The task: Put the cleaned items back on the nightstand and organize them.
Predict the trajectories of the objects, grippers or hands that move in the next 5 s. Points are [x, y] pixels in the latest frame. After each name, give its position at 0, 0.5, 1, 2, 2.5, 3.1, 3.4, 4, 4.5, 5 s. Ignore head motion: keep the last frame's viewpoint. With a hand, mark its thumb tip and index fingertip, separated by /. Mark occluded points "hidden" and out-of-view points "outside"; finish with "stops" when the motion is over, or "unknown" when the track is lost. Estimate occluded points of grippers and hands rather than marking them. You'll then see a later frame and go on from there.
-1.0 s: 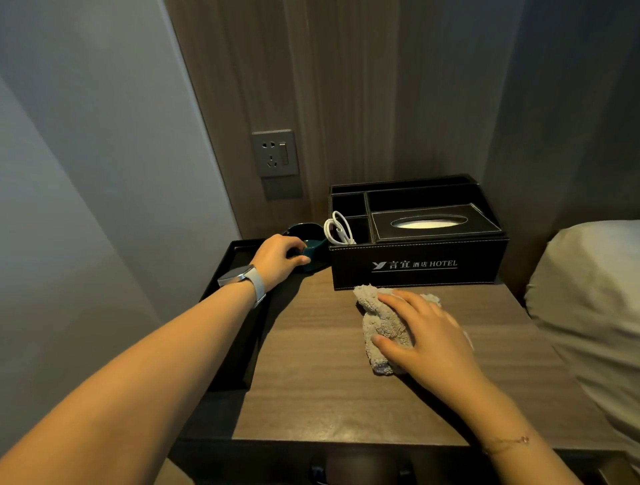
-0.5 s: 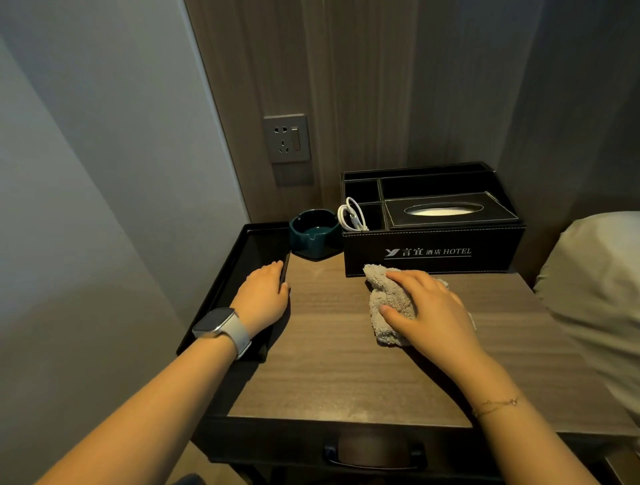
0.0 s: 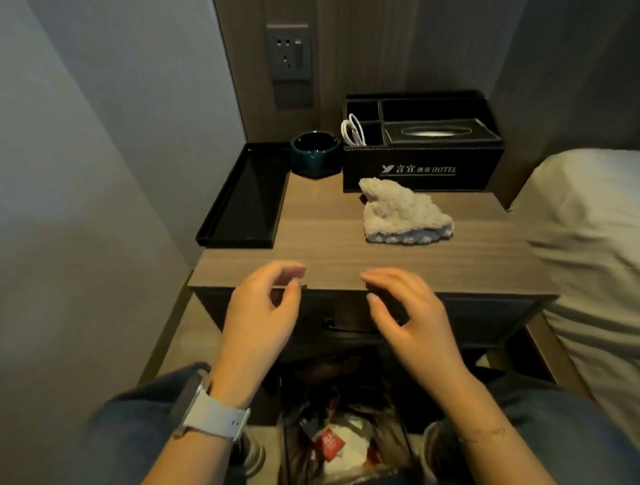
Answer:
gray cleaning cloth: [402, 214] [402, 214] [402, 214] [368, 201] [342, 385] [342, 385] hidden hidden hidden hidden
nightstand drawer with black handle: [362, 317] [363, 319] [369, 379] [365, 446] [368, 446] [366, 352] [364, 313] stops
black trash bin with plastic liner: [342, 425] [342, 425] [342, 425] [342, 425] [342, 425] [342, 425] [342, 425] [340, 422] [343, 379] [348, 362]
left hand: [298, 277]/[310, 264] [275, 398]/[286, 385] [282, 346]/[295, 331] [275, 413]/[288, 412] [293, 433]/[291, 414] [303, 372]/[230, 349] [310, 335]/[261, 316] [316, 468]/[295, 456] [299, 394]/[299, 384] [314, 355]/[314, 350]
right hand: [370, 297]/[362, 276] [337, 335]/[342, 327] [337, 406]/[336, 400] [386, 213]/[382, 198] [378, 373]/[368, 352] [390, 382]/[449, 355] [392, 339]/[434, 313] [398, 439]/[414, 432] [391, 396]/[389, 392] [392, 347]/[394, 345]

